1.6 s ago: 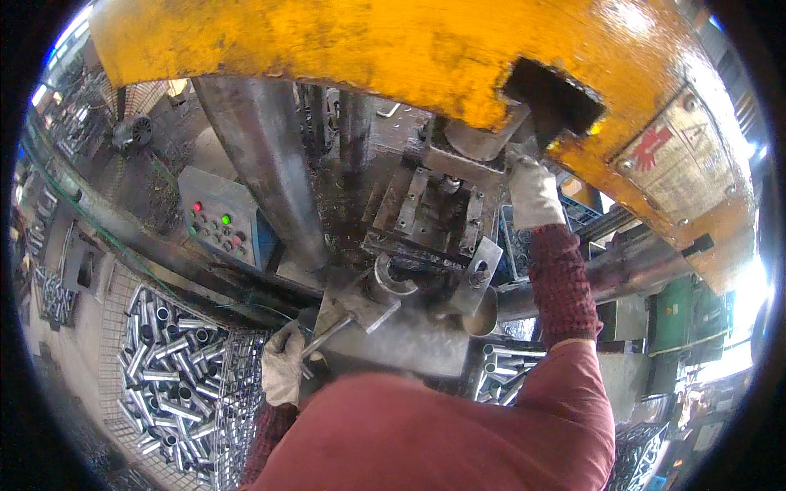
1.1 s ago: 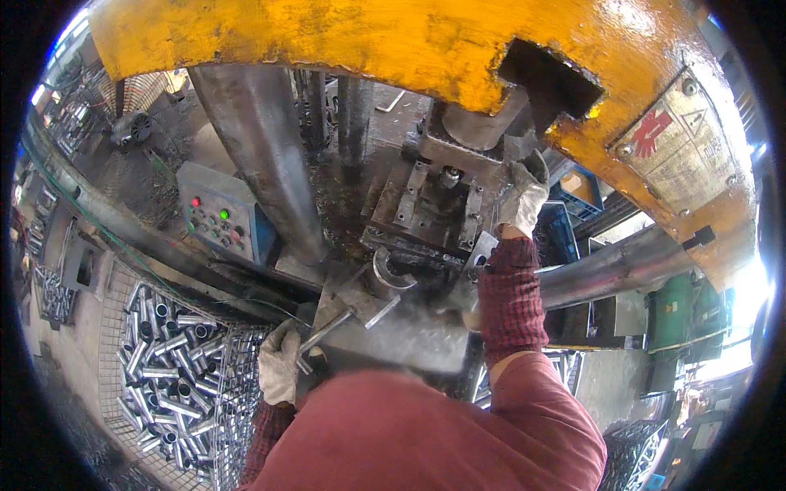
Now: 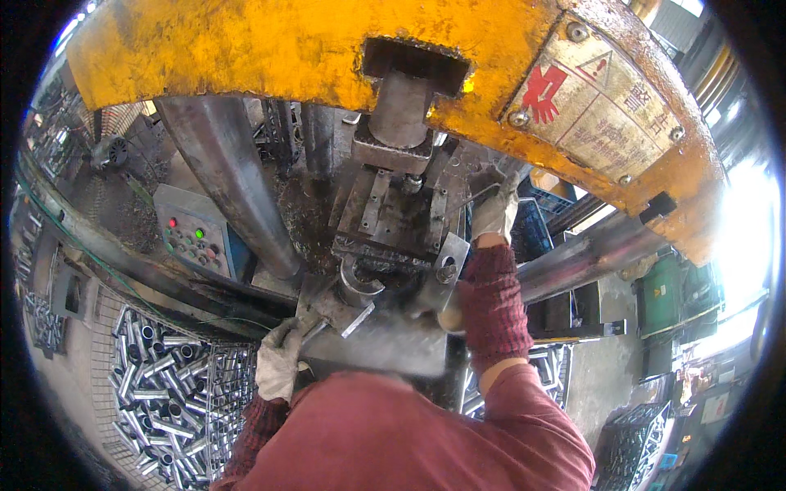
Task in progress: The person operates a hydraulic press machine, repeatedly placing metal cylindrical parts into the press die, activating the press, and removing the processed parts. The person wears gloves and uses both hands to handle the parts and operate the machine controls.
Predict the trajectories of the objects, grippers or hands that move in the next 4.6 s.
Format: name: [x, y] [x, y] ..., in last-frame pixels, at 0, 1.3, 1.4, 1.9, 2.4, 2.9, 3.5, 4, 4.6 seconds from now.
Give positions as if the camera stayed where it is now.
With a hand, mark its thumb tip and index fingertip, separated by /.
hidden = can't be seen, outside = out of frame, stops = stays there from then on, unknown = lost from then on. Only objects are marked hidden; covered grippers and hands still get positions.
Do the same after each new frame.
metal hex key: [483, 191] [437, 185] [442, 184] [461, 196] [462, 198] [458, 188] [456, 183] [454, 191] [471, 198]
left hand: [296, 331]/[295, 323] [274, 336]/[275, 333] [268, 338]/[270, 336] [270, 347]/[268, 340] [277, 342]/[277, 336] [278, 338]/[277, 333] [280, 339]/[279, 330] [283, 337]/[283, 330] [291, 341]/[293, 335]
right hand: [507, 169]/[486, 165] [447, 181]/[447, 176] [450, 179]/[450, 171] [474, 144]/[465, 154] [478, 169]/[455, 182] [461, 173]/[448, 182] [455, 174]/[447, 177] [451, 207]/[459, 177] [486, 197]/[485, 187]

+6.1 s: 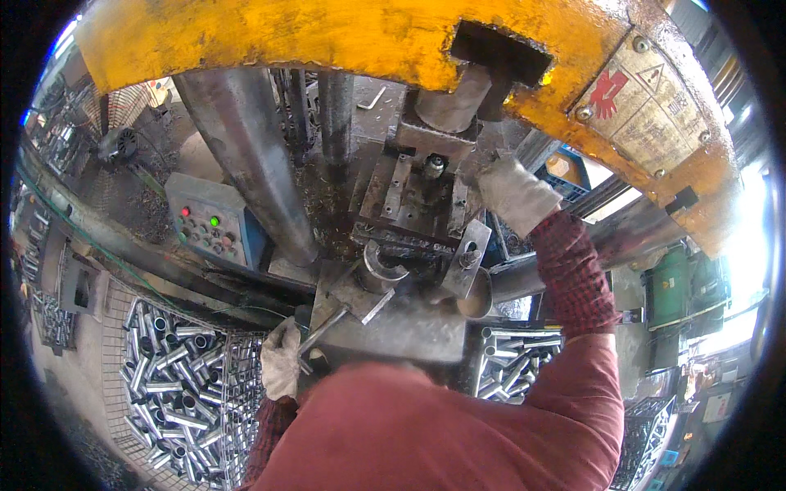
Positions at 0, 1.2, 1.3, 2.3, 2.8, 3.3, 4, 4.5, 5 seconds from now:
metal hex key: [488, 169] [504, 187] [500, 187] [493, 219] [497, 202] [480, 180] [482, 185] [478, 177] [502, 182]
left hand: [293, 326]/[293, 322] [303, 325]/[302, 316] [302, 326]/[301, 319] [366, 303]/[361, 294] [358, 314]/[347, 300] [312, 316]/[307, 305] [298, 316]/[293, 306] [302, 313]/[300, 303] [302, 312]/[301, 303]
right hand: [489, 184]/[488, 178] [490, 189]/[501, 182] [501, 187]/[505, 177] [496, 222]/[496, 211] [500, 184]/[492, 192] [474, 183]/[471, 170] [474, 181]/[483, 167] [471, 185]/[473, 165] [513, 184]/[509, 174]

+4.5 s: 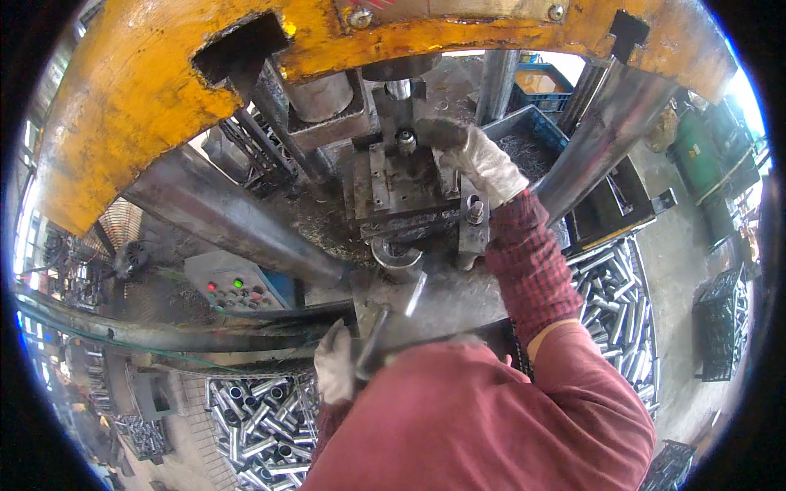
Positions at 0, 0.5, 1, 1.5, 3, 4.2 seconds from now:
metal hex key: [442, 133] [469, 125] [462, 123] [458, 127] [472, 118] [460, 127]
left hand: [343, 330]/[340, 322] [341, 330]/[340, 322] [342, 324]/[341, 317] [329, 336]/[329, 331] [338, 338]/[339, 330] [342, 327]/[339, 320]
right hand: [438, 143]/[433, 123] [479, 122]/[473, 114] [455, 114]/[446, 114] [467, 141]/[464, 134] [480, 118]/[468, 111] [472, 107]/[443, 103]

